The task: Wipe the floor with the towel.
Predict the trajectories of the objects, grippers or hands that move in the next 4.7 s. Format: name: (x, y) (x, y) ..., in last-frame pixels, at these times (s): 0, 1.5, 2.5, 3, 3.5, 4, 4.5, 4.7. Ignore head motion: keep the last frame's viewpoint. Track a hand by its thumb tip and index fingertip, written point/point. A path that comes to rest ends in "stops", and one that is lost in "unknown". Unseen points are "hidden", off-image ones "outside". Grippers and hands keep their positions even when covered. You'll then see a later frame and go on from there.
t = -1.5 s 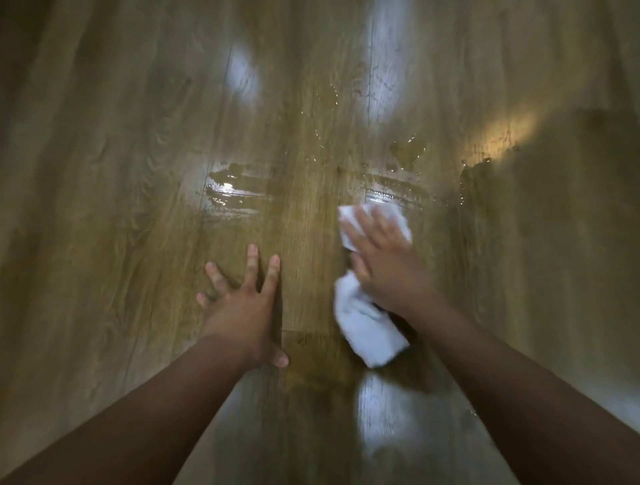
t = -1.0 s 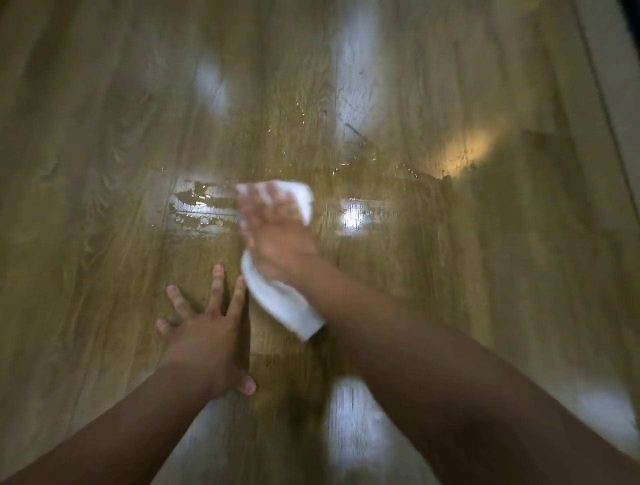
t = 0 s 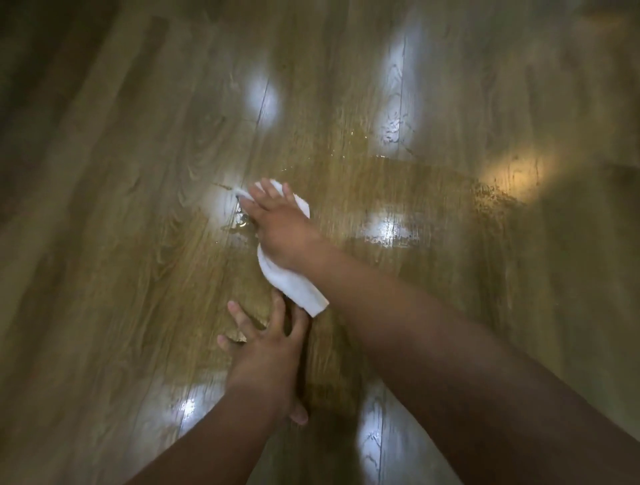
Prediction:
white towel: (280, 248) (283, 189) (376, 342) (400, 331) (424, 320) (488, 386) outside outside
left hand: (304, 417)/(303, 299) (303, 406)/(303, 296) (308, 415)/(303, 296) (310, 417)/(301, 296) (307, 421)/(307, 295) (304, 413)/(306, 315) outside outside
right hand: (266, 220)/(249, 191) (273, 170)/(264, 148) (383, 349)/(376, 311) unknown

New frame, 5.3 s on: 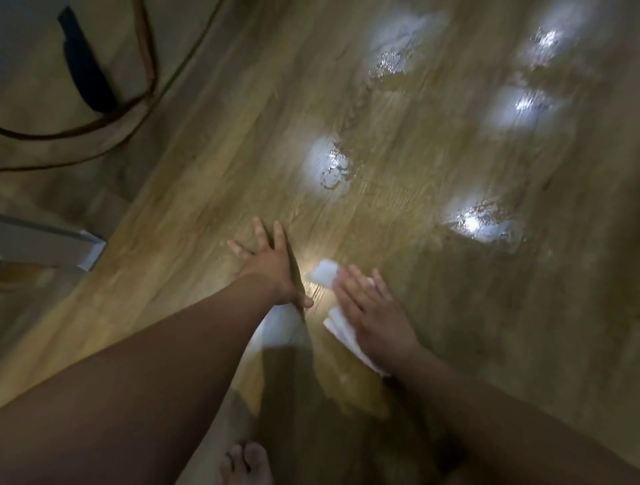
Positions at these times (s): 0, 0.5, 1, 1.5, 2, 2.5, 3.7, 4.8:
white towel: (346, 315) (379, 170) (363, 159) (360, 222) (359, 259) (354, 337) (358, 286) (346, 185)
left hand: (312, 305)/(277, 220) (309, 304)/(272, 216) (310, 301)/(271, 214) (311, 301)/(271, 212) (299, 319)/(289, 251) (309, 434)/(313, 399) (349, 329)/(349, 292) (343, 210)/(332, 180)
right hand: (358, 312)/(346, 278) (373, 157)/(366, 142) (353, 139)/(350, 131) (336, 254)/(323, 230) (333, 313)/(347, 272) (364, 392)/(353, 381) (356, 320)/(356, 296) (351, 215)/(349, 193)

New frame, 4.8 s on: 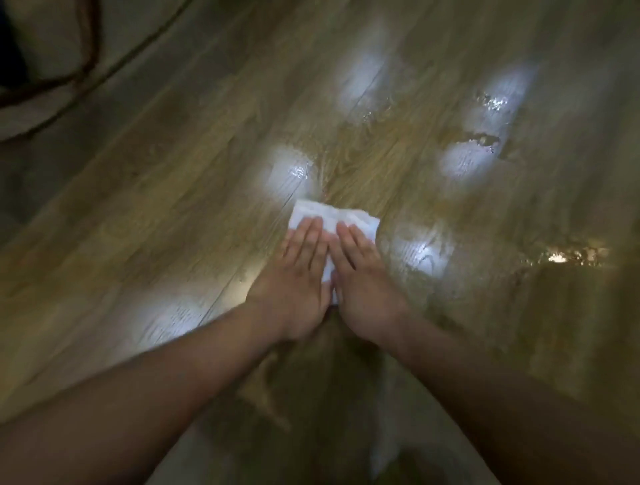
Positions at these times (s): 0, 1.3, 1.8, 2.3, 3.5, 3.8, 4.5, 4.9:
white towel: (333, 243) (314, 202) (330, 269) (311, 126) (373, 210) (395, 301) (434, 264) (464, 219)
left hand: (328, 278)/(317, 234) (348, 254)/(312, 205) (364, 277)/(351, 236) (332, 117)/(323, 93) (382, 215)/(352, 184) (417, 315)/(377, 278) (452, 295)/(436, 254) (486, 237)/(469, 199)
right hand: (335, 282)/(333, 249) (295, 195)/(292, 176) (321, 311)/(297, 263) (295, 156)/(286, 112) (377, 217)/(383, 181) (397, 316)/(397, 274) (440, 290)/(447, 250) (469, 234)/(476, 202)

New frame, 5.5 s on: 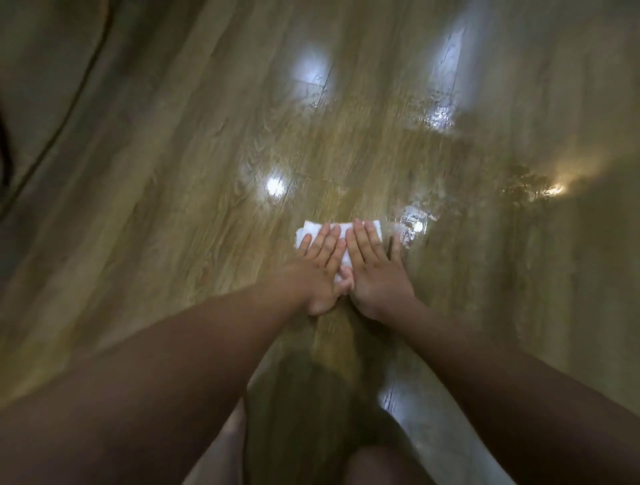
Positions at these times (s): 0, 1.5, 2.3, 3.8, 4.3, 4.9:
white towel: (340, 250) (389, 394) (476, 295) (516, 259) (518, 293) (552, 243)
left hand: (348, 274)/(340, 234) (422, 418)/(424, 372) (507, 320)/(510, 283) (546, 288)/(550, 254) (550, 325)/(556, 289) (582, 270)/(589, 238)
right hand: (345, 264)/(352, 229) (516, 432)/(514, 390) (565, 420)/(573, 387) (561, 395)/(570, 360) (559, 399)/(567, 363) (559, 402)/(567, 365)

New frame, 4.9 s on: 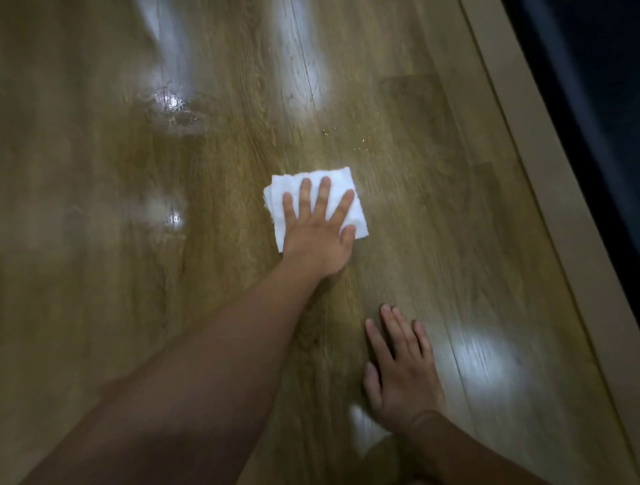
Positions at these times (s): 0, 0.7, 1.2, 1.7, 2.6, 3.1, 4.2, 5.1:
white towel: (316, 208) (321, 266) (344, 169) (339, 208) (248, 220) (150, 124) (157, 200) (98, 132)
left hand: (350, 224)/(346, 188) (360, 292)/(355, 250) (379, 177)/(379, 149) (372, 220)/(371, 190) (281, 234)/(282, 199) (184, 125)/(169, 96) (199, 200)/(182, 167) (143, 127)/(122, 104)
right hand: (367, 366)/(371, 322) (368, 364)/(371, 323) (385, 239)/(391, 209) (384, 238)/(391, 212) (382, 240)/(397, 210) stops

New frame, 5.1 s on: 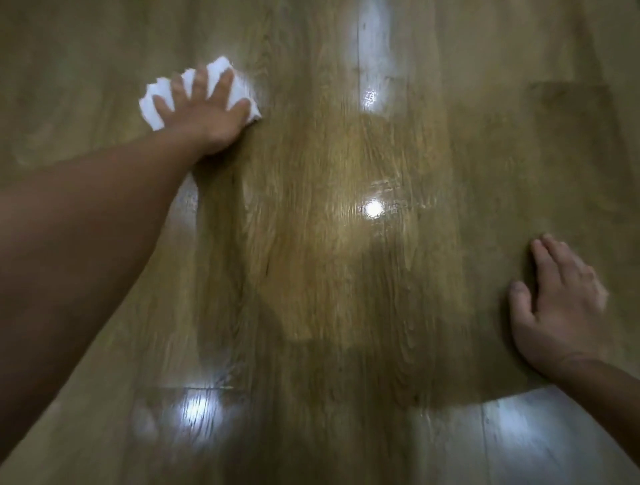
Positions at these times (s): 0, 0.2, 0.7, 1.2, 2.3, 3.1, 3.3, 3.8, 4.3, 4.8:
white towel: (199, 100) (281, 102) (375, 134) (104, 201) (267, 426) (418, 425) outside outside outside outside
left hand: (247, 101)/(228, 73) (338, 100)/(327, 73) (409, 144)/(406, 112) (140, 186)/(112, 157) (318, 455)/(312, 389) outside/(110, 467) outside/(116, 459) outside/(117, 466) outside outside
right hand: (518, 281)/(536, 243) (519, 282)/(537, 245) (518, 281)/(536, 243) (512, 277)/(532, 240) (468, 318)/(481, 291) (400, 461)/(408, 397) outside outside/(312, 477) outside outside

